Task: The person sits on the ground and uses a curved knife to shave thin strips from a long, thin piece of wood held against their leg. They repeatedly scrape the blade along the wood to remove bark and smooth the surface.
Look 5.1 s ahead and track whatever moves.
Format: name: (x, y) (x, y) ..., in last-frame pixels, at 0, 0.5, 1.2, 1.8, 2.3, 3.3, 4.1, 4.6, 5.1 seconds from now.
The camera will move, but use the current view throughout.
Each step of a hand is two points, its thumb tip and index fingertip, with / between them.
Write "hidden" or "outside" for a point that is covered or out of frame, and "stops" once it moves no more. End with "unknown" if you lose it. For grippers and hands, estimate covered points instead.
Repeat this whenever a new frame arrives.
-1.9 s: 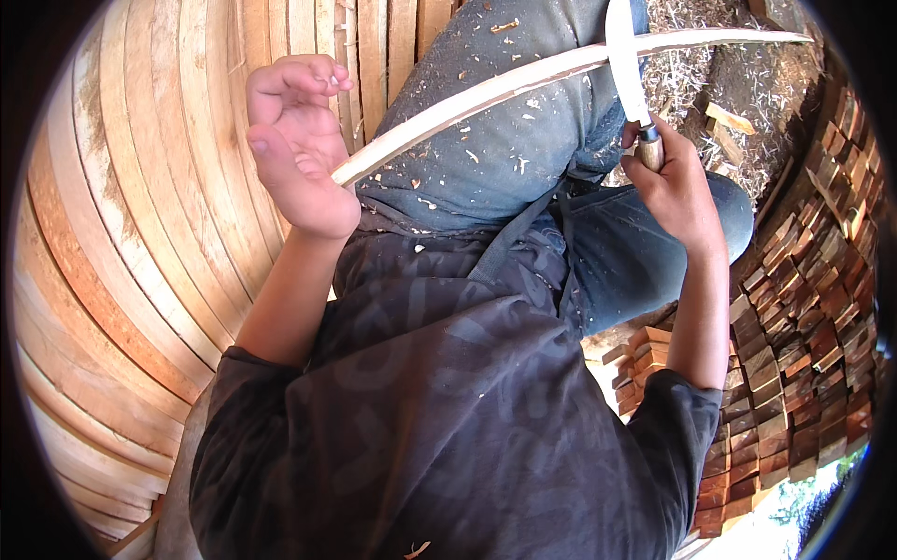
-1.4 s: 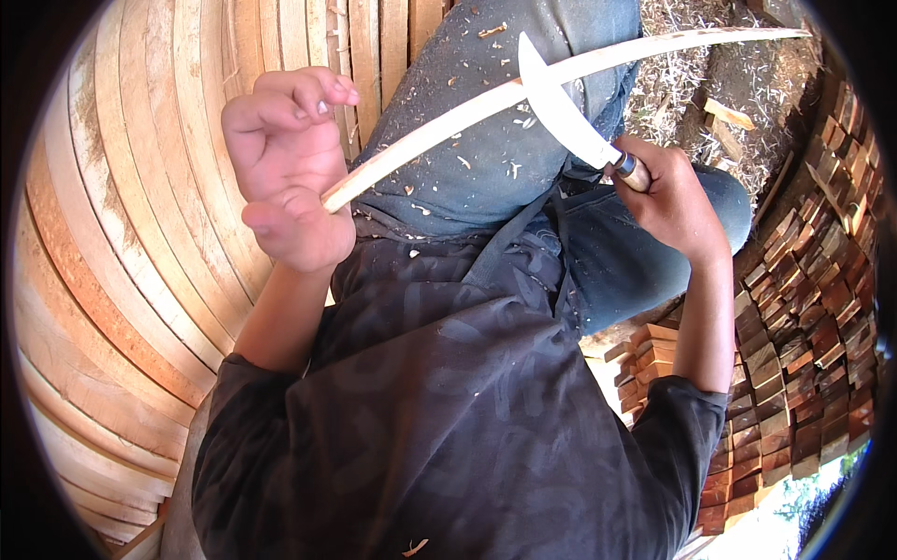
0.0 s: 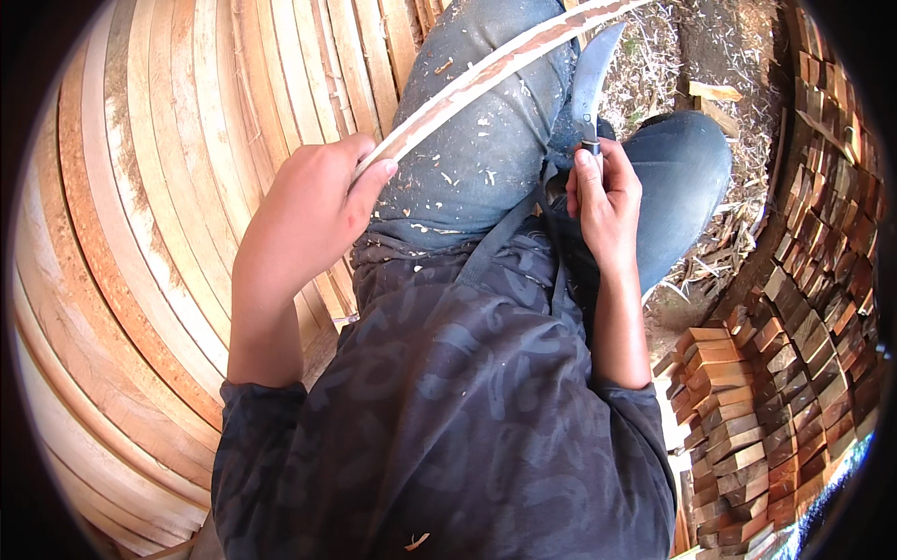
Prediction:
long thin wooden stick: (498, 66) (523, 93) (524, 113) (516, 137) (504, 122) (504, 121) (511, 118) (527, 70) (485, 17)
curved knife with wooden handle: (586, 112) (564, 101) (556, 111) (537, 112) (606, 83) (627, 70) (543, 100) (617, 90) (572, 32)
left hand: (392, 161)/(368, 175) (437, 181)/(413, 219) (436, 203)/(418, 248) (424, 260)/(421, 269) (389, 265)/(389, 275) (367, 284)/(368, 300) (371, 294)/(356, 329) (354, 273)/(343, 306) (274, 211)/(262, 251)
right hand: (572, 153)/(573, 151) (565, 149)/(576, 135) (572, 147)/(604, 174) (561, 139)/(606, 172) (618, 114)/(652, 153) (644, 98)/(669, 125) (573, 126)/(615, 163) (627, 130)/(616, 149) (586, 84)/(572, 104)

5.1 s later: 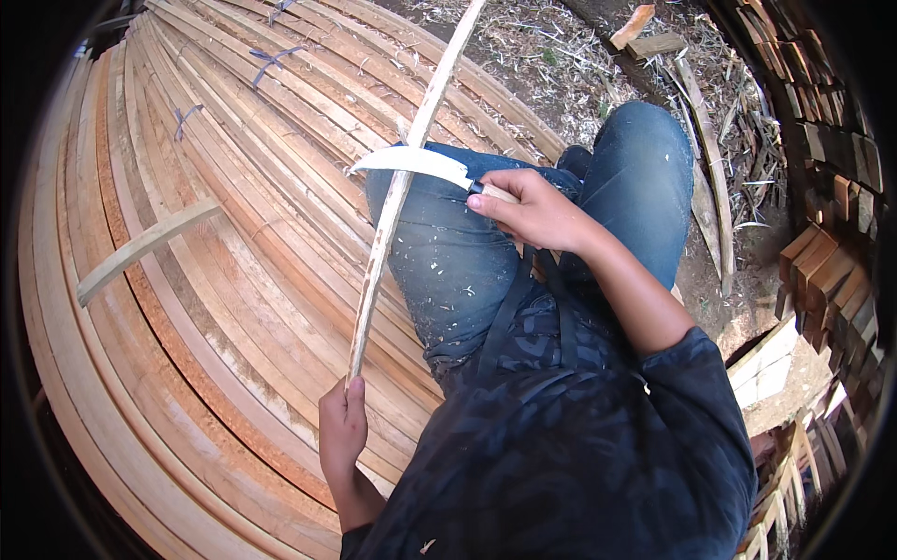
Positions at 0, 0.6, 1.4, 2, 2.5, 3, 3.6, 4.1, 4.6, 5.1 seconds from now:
long thin wooden stick: (401, 182) (417, 177) (420, 194) (426, 189) (423, 195) (420, 199) (420, 200) (414, 205) (417, 214) (414, 213)
curved knife with wooden handle: (437, 167) (407, 251) (446, 174) (474, 150) (458, 176) (460, 169) (473, 151) (457, 159) (447, 194) (459, 159)
left hand: (354, 378)/(359, 402) (366, 370)/(368, 395) (385, 374)/(374, 401) stops
right hand: (469, 197)/(483, 208) (441, 268)/(464, 272) (468, 214)/(491, 233) (506, 166)/(514, 191) (487, 202)/(505, 230) (478, 199)/(498, 225) (499, 178)/(518, 207) (479, 186)/(496, 219) (485, 195)/(511, 222) (480, 187)/(502, 210)

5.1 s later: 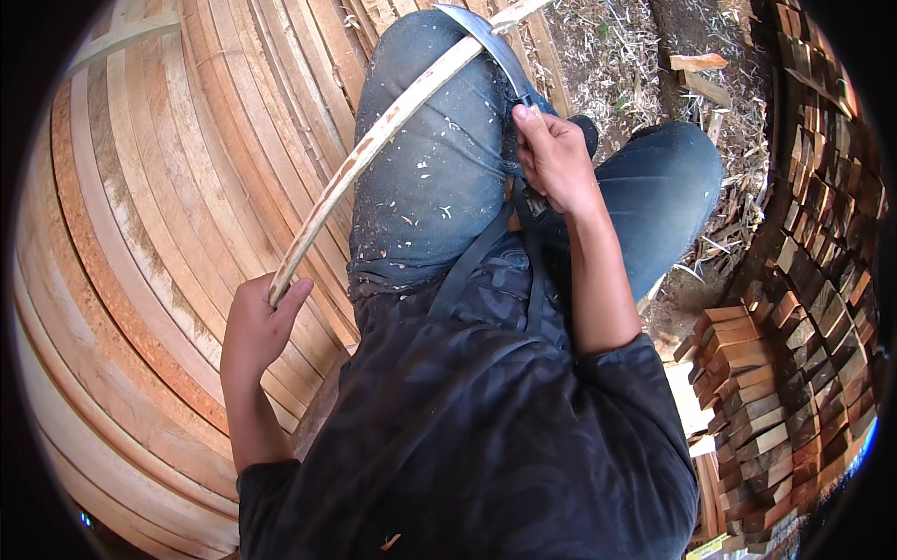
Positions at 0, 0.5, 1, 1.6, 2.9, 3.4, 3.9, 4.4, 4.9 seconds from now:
long thin wooden stick: (415, 95) (410, 99) (406, 102) (398, 112) (393, 115) (383, 123) (380, 130) stops
curved knife with wooden handle: (507, 64) (570, 56) (514, 63) (517, 64) (517, 69) (573, 67) (538, 67) (532, 67) (522, 64)
right hand: (515, 106)/(521, 141) (550, 105)/(545, 133) (512, 107)/(517, 140) (516, 105)/(538, 120) (514, 109)/(530, 129) (564, 99)/(580, 116) (531, 97)/(559, 113) (533, 97)/(556, 117) (514, 90)/(540, 108)

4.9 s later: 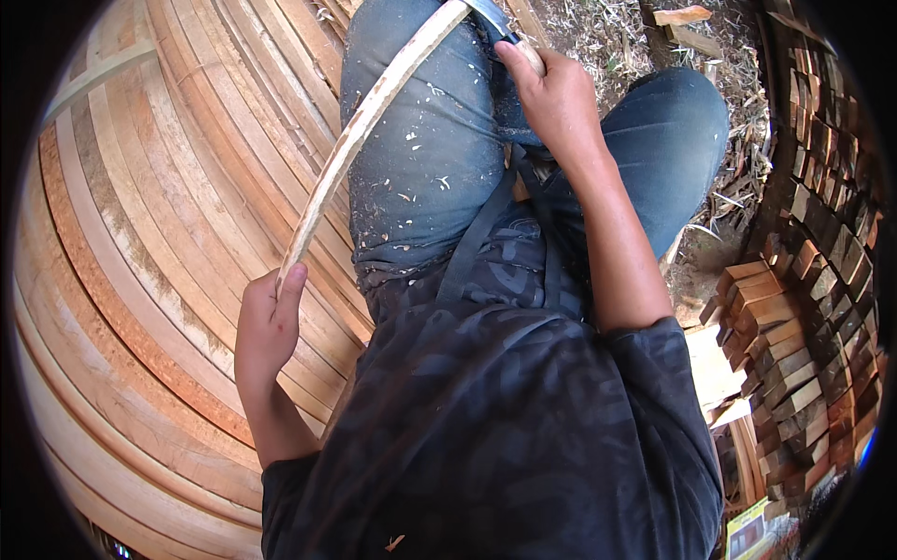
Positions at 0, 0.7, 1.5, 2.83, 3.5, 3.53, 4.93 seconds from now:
long thin wooden stick: (369, 111) (372, 109) (372, 110) (369, 113) (380, 107) (388, 96) (412, 60)
curved knife with wooden handle: (502, 25) (512, 32) (506, 28) (617, 13) (461, 26) (492, 14) outside
right hand: (498, 50)/(529, 67) (528, 39)/(513, 65) (520, 29)/(499, 53) (590, 19)/(574, 42) (492, 55)/(494, 94) (505, 45)/(506, 82) (526, 32)/(528, 59)

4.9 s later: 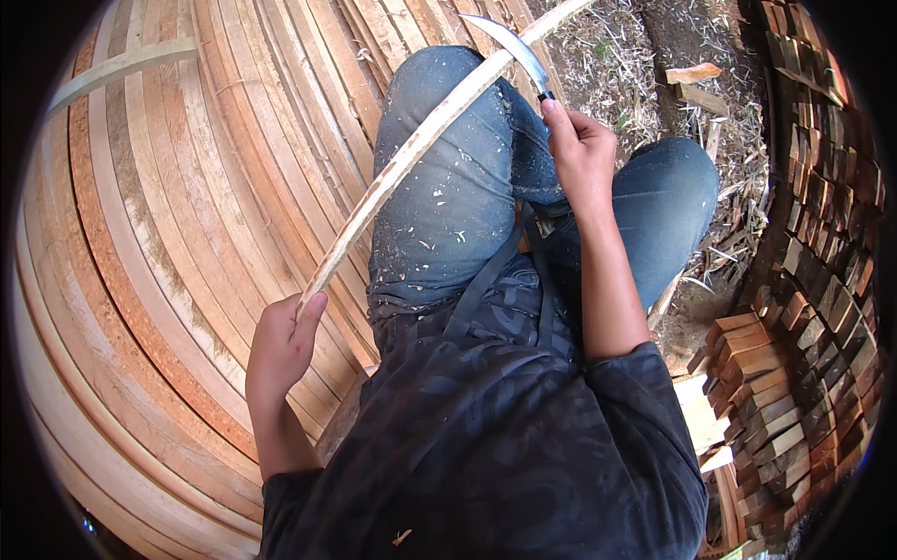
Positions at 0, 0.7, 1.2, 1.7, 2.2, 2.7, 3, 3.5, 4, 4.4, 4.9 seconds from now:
long thin wooden stick: (440, 119) (458, 98) (453, 96) (450, 116) (454, 117) (435, 140) (424, 154) (432, 150) (430, 158) (416, 178) (418, 171)
curved knife with wooden handle: (530, 67) (542, 71) (514, 88) (493, 142) (470, 175) (522, 132) (475, 165) (482, 157) (478, 165) (460, 189) (493, 171)
left hand: (319, 294)/(307, 326) (319, 292)/(303, 316) (323, 286)/(306, 293) (334, 280)/(316, 287) (349, 276)/(330, 278) (351, 278)/(331, 280) (353, 278)/(334, 282) (362, 284)/(342, 278) (364, 287)/(342, 280) (365, 293)/(343, 283) (363, 294)/(340, 289)
right hand: (543, 104)/(542, 127) (542, 116)/(552, 126) (555, 122)/(531, 127) (520, 185)/(516, 174) (519, 193)/(508, 184) (521, 201)/(510, 185) (512, 213)/(500, 198) (514, 212)/(501, 196) (510, 223)/(497, 204) (494, 240)/(482, 226) (496, 241)/(483, 229)

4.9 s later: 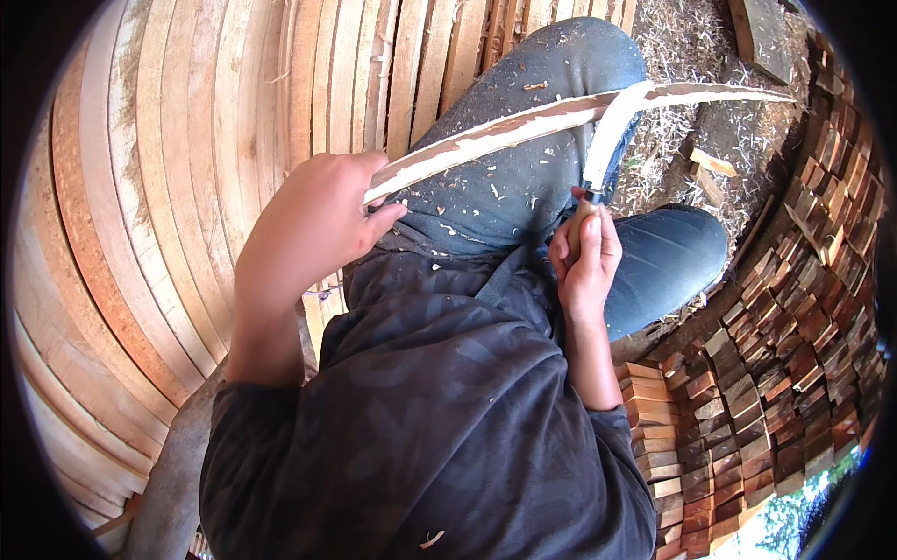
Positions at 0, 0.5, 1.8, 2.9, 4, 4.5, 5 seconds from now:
long thin wooden stick: (554, 116) (550, 117) (551, 108) (593, 111) (571, 111) (563, 98) (589, 65)
curved knife with wooden handle: (598, 160) (609, 165) (548, 164) (673, 160) (639, 154) (642, 149) (651, 118)
left hand: (401, 209)/(371, 190) (396, 209)/(368, 191) (396, 223)/(363, 199) (410, 181)/(374, 185) (330, 117)/(349, 127) (180, 129)/(231, 98) (78, 157)/(141, 59)
right hand: (568, 222)/(550, 203) (576, 223)/(555, 202) (576, 225)/(563, 204) (641, 188)/(622, 178) (623, 188)/(581, 198) (623, 185)/(579, 200) (643, 162)/(597, 182)

